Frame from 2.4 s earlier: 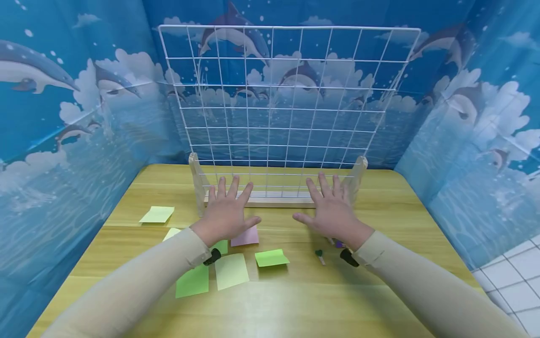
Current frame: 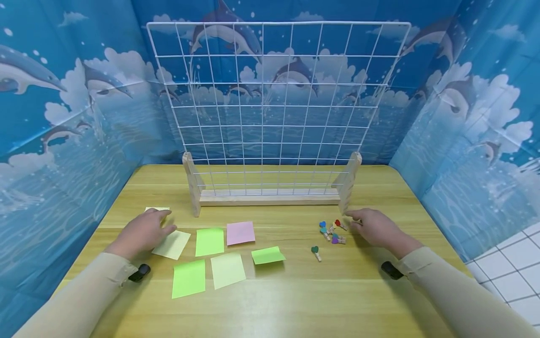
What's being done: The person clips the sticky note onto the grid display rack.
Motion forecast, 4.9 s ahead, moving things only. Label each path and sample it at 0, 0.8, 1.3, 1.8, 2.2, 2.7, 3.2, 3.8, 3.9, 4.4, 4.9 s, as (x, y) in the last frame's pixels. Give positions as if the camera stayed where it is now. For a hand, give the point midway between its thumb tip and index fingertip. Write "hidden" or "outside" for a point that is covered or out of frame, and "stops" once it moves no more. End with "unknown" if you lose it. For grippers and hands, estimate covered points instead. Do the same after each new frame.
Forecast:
pale yellow sticky note: (156, 211) (156, 211) (156, 211) (156, 211) (153, 216) (154, 215) (153, 217) (148, 212) (146, 211) (148, 192) (162, 174)
left hand: (182, 219) (180, 232) (179, 235) (163, 215) (152, 212) (156, 211) (153, 209) (150, 200) (149, 198) (148, 181) (160, 164)
right hand: (356, 219) (343, 223) (342, 224) (344, 226) (345, 227) (345, 228) (345, 227) (347, 227) (348, 226) (347, 219) (345, 217)

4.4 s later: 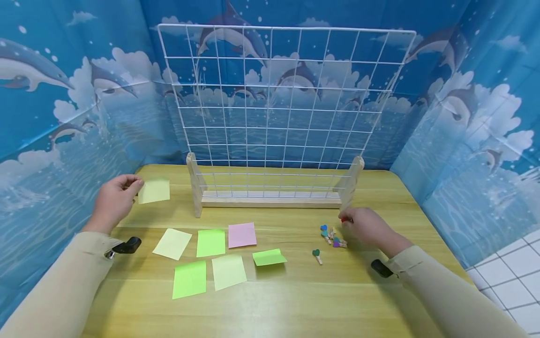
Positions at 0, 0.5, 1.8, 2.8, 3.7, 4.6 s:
pale yellow sticky note: (154, 191) (169, 173) (218, 142) (225, 143) stops
red heart clothespin: (343, 221) (341, 218) (337, 214) (327, 211) (318, 214) (273, 164)
left hand: (152, 180) (165, 163) (215, 128) (223, 128) stops
right hand: (349, 222) (347, 220) (342, 214) (334, 213) (324, 216) (284, 162)

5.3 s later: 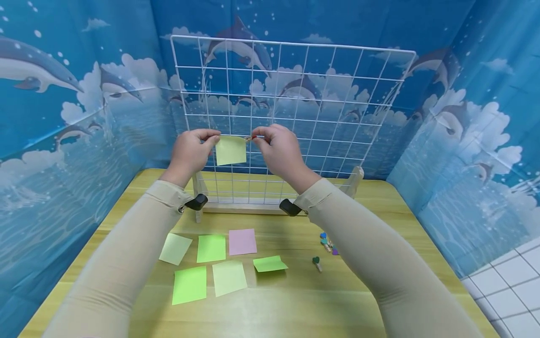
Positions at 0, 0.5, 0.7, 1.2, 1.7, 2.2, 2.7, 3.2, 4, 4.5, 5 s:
red heart clothespin: (251, 138) (238, 135) stops
right hand: (259, 138) (246, 131) stops

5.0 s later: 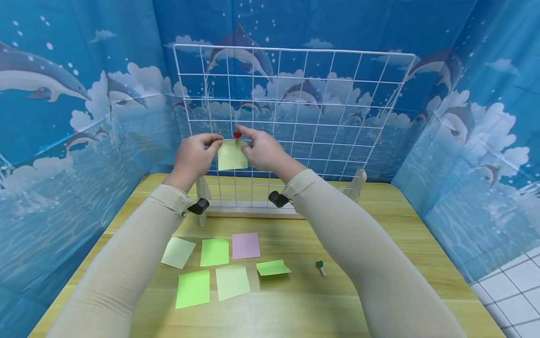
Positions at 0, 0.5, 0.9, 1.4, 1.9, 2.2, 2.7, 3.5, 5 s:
left hand: (231, 140) (232, 140) (232, 139) (225, 145) (224, 160) (225, 170) (226, 181) (229, 193) (237, 213)
right hand: (245, 134) (254, 142) (270, 146) (295, 157) (315, 171) (324, 176) (330, 183) (333, 194) (336, 216)

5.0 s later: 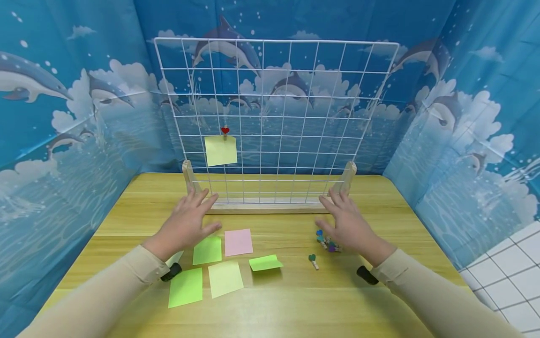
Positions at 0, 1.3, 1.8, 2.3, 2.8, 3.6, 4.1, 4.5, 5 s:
left hand: (227, 210) (238, 227) (226, 232) (215, 235) (199, 238) (181, 244) stops
right hand: (326, 209) (329, 222) (334, 229) (337, 233) (338, 237) (340, 243) stops

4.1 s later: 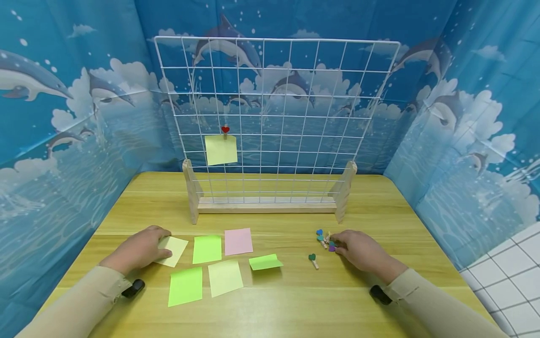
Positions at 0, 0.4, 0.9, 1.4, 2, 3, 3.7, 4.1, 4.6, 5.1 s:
pale yellow sticky note: (172, 252) (172, 250) (171, 250) (170, 250) (170, 249) (195, 223) (220, 204) (227, 195) (234, 185) (242, 172)
left hand: (180, 244) (180, 244) (179, 242) (177, 237) (178, 234) (198, 208) (217, 190) (224, 182) (231, 172) (240, 159)

